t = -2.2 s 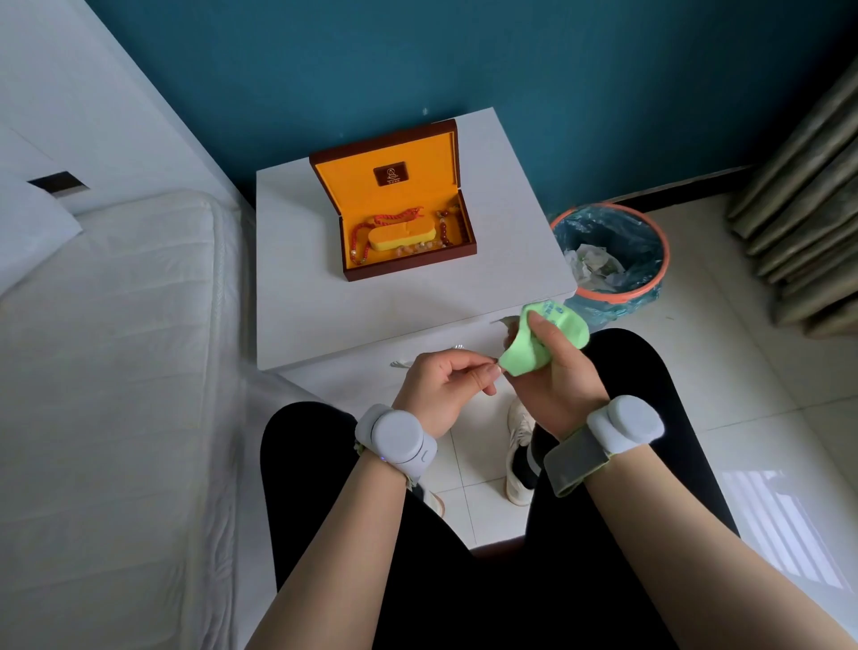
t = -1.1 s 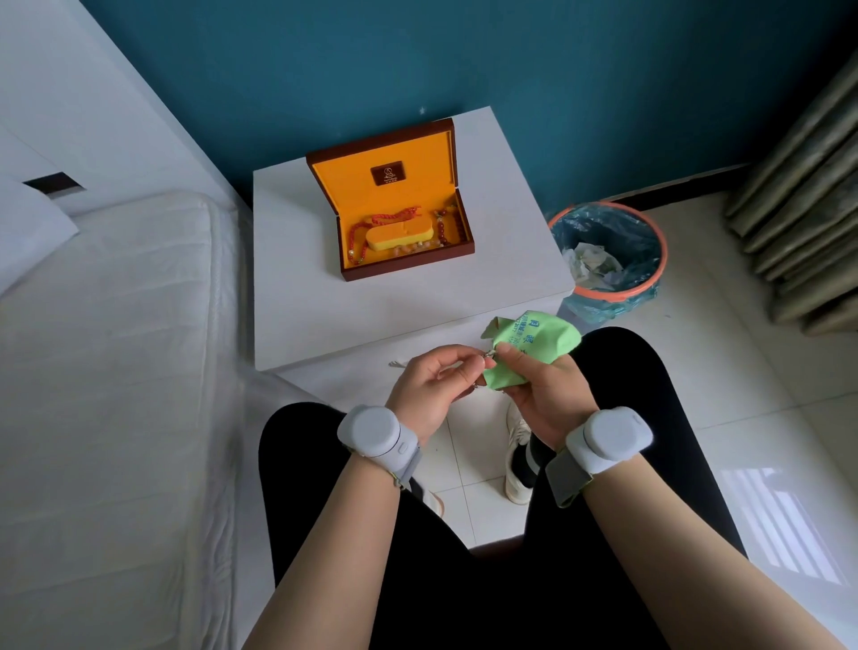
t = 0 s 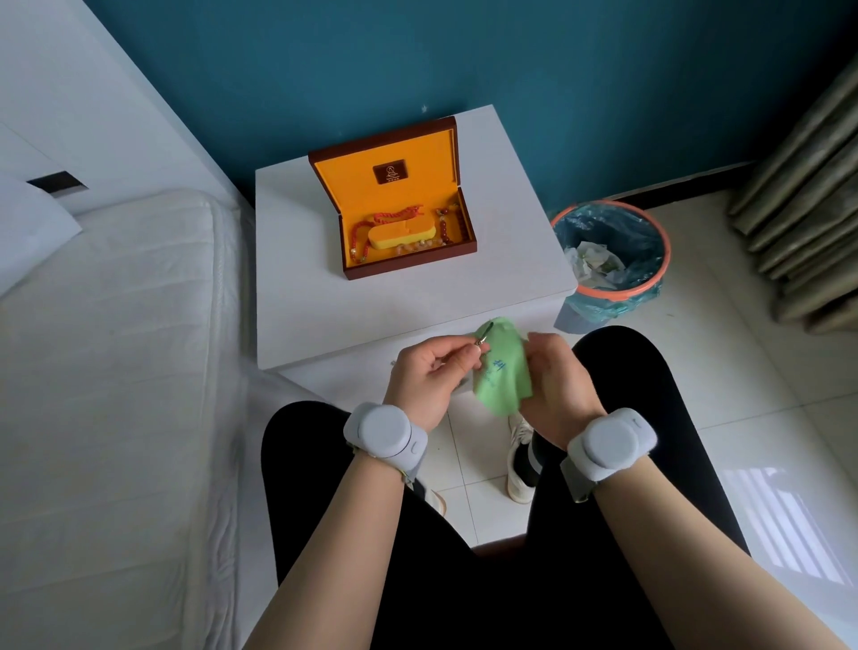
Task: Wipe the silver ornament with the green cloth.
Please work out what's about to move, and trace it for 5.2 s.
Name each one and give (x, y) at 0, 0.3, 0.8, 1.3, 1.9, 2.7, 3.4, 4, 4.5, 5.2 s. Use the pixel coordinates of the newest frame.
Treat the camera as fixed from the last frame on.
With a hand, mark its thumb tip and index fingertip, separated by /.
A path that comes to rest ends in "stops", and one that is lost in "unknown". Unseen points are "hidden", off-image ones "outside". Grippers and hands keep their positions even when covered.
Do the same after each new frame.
green cloth: (501, 367) (501, 354) (509, 345) (511, 330) (499, 364) (510, 354) (521, 329) (498, 344) (501, 363) (498, 353)
silver bangle: (481, 338) (483, 346) hidden hidden (480, 338) (485, 345) (497, 354) (484, 378) stops
left hand: (474, 347)/(487, 343) (477, 353)/(494, 350) (490, 364)/(497, 366) (487, 360)/(493, 372) (474, 342)/(486, 343) (474, 350)/(486, 352) (482, 360)/(496, 364) (481, 357)/(494, 373) (478, 350)/(493, 365) (478, 352)/(483, 375)
right hand: (511, 341)/(484, 350) (494, 350)/(495, 355) (514, 314)/(512, 324) (500, 327)/(505, 325) (519, 333)/(478, 352) (523, 330)/(502, 350) (537, 310)/(529, 327) (503, 348)/(484, 351) (496, 347)/(485, 359) (497, 349)/(489, 357)

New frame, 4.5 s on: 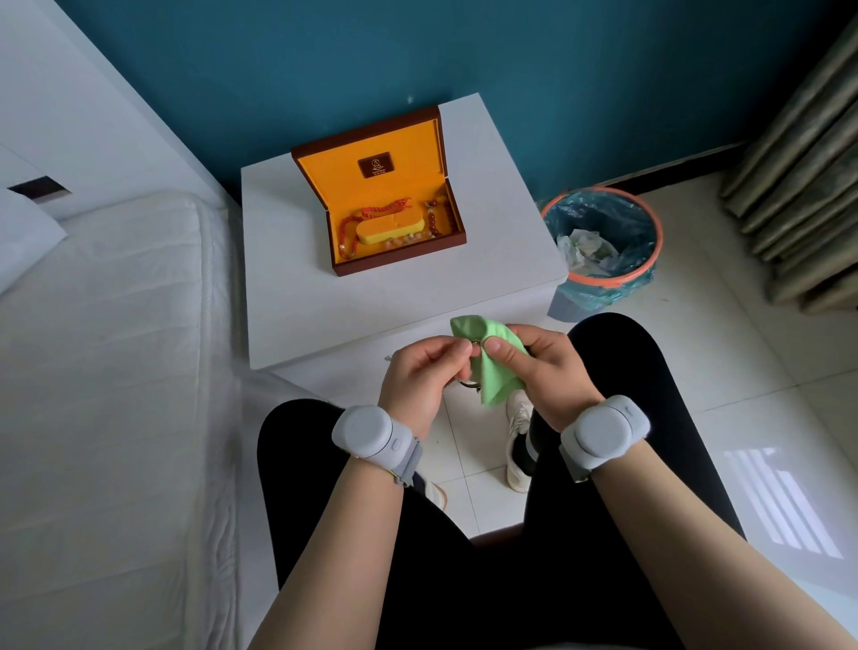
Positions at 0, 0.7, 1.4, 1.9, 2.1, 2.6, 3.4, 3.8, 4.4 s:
green cloth: (491, 354) (488, 345) (494, 344) (482, 345) (495, 349) (482, 348) (494, 353) (476, 358) (458, 341)
silver bangle: (472, 367) (469, 373) (467, 375) (467, 384) (458, 380) (464, 384) (457, 383) (464, 390) (433, 381)
left hand: (467, 342)/(483, 357) (467, 344)/(472, 367) (465, 351)/(470, 374) (469, 356)/(460, 383) (461, 354)/(471, 375) (468, 355)/(462, 379) (456, 358)/(458, 379) (463, 364)/(457, 385) (443, 346)/(442, 366)
right hand: (484, 339)/(474, 350) (486, 341)/(479, 349) (496, 345)/(483, 345) (469, 360)/(468, 356) (491, 346)/(481, 349) (466, 352)/(462, 359) (485, 343)/(477, 343) (461, 363)/(452, 346) (458, 329)/(441, 322)

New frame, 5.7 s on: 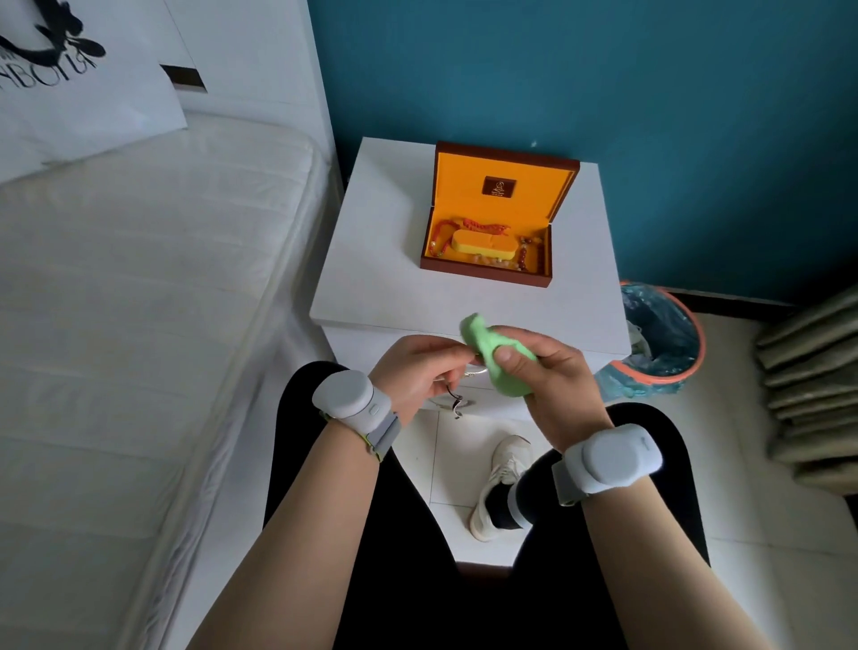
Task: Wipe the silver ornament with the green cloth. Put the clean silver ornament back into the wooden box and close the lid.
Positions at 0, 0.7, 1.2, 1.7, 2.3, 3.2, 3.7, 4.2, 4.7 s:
green cloth: (497, 354) (513, 347) (538, 343) (577, 277) (585, 212) stops
silver bangle: (454, 389) (457, 381) (466, 360) (456, 324) (478, 292) (509, 268) (504, 246) (505, 255) (498, 254)
left hand: (474, 355)/(475, 371) (472, 354)/(472, 369) (465, 341)/(472, 357) (451, 308)/(461, 319) (468, 279)/(477, 283) (487, 255)/(493, 257) (481, 239)/(488, 244) (481, 248)/(480, 257) (461, 252)/(448, 231)
right hand: (490, 354)/(485, 335) (511, 350)/(501, 330) (533, 337)/(530, 328) (567, 279)/(572, 292) (536, 303)/(531, 310) (528, 252)/(521, 257) (524, 230)/(519, 246) (527, 236)/(536, 252) (531, 165)/(535, 148)

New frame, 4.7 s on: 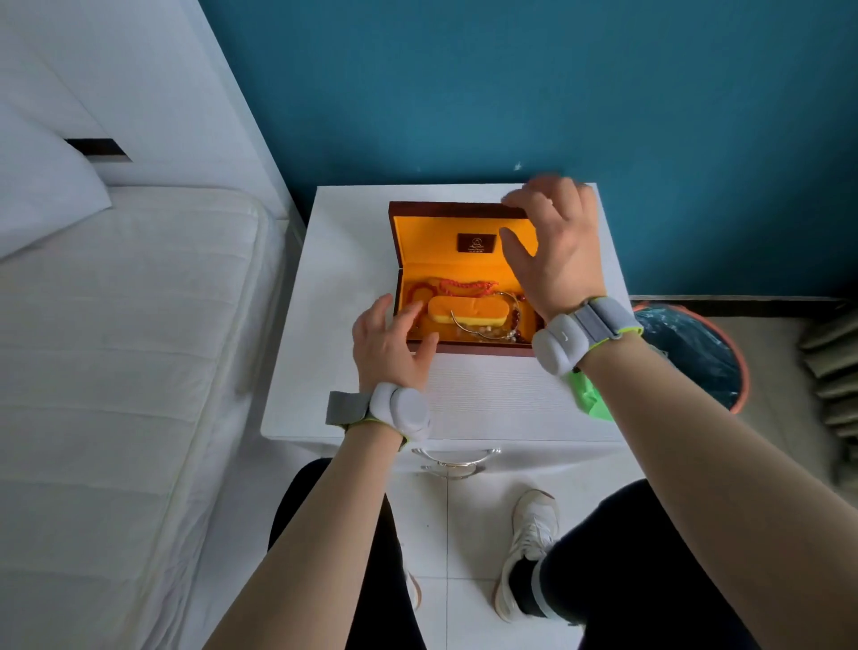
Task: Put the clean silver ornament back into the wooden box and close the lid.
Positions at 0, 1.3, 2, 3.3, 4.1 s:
wooden box with hinged lid: (476, 277) (472, 294) (470, 305) stops
left hand: (437, 330)/(420, 302) (434, 342)/(416, 347) (432, 343)/(418, 340) (429, 344)/(396, 299) (427, 346)/(392, 305)
right hand: (510, 224)/(513, 200) (522, 248)/(512, 240) (527, 330)/(511, 311) (515, 345)/(507, 323) (517, 346)/(507, 327)

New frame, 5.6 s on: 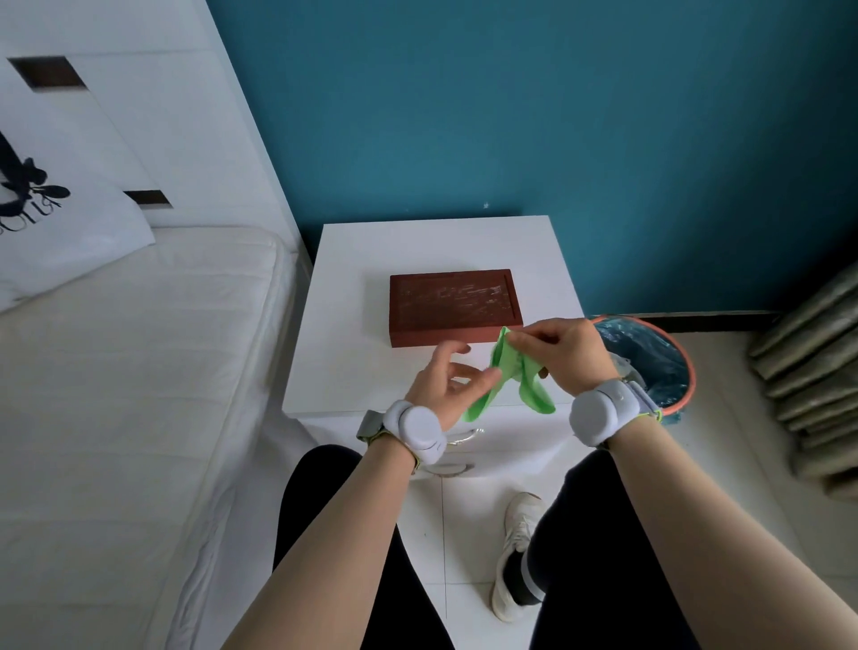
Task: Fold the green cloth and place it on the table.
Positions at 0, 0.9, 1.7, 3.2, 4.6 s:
green cloth: (511, 374) (497, 391) (469, 385) (462, 375) (441, 381)
left hand: (498, 367)/(477, 352) (446, 376)/(441, 385) (424, 406)/(417, 420) (417, 396)/(406, 400) (427, 389)/(414, 384)
right hand: (509, 335)/(508, 341) (518, 344)/(511, 337) (524, 404)/(518, 396) (509, 378)/(525, 385) (475, 381)/(475, 364)

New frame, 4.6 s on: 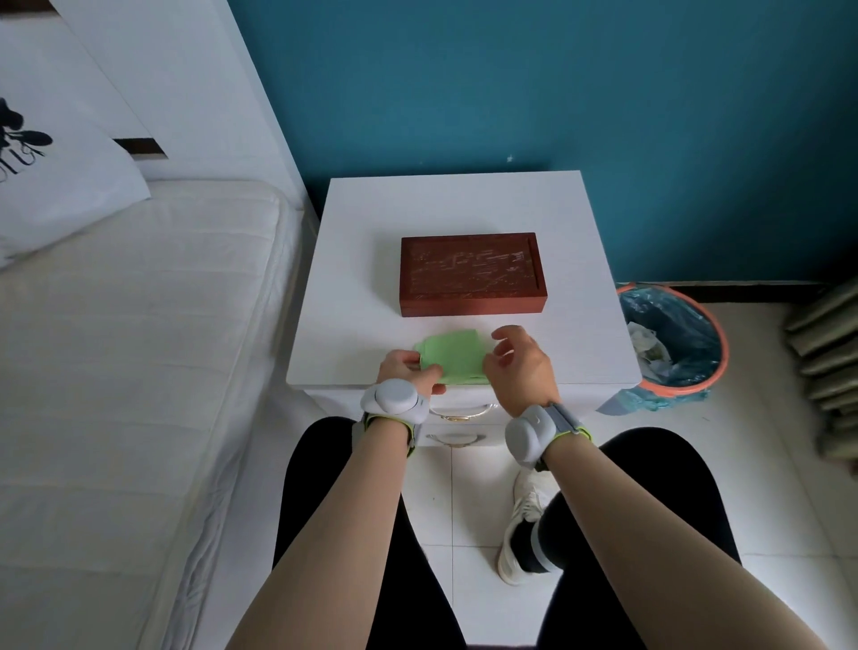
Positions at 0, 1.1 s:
green cloth: (453, 357) (456, 197)
left hand: (438, 364)/(425, 357) (430, 203)/(441, 194)
right hand: (490, 357)/(491, 338) (483, 196)/(471, 184)

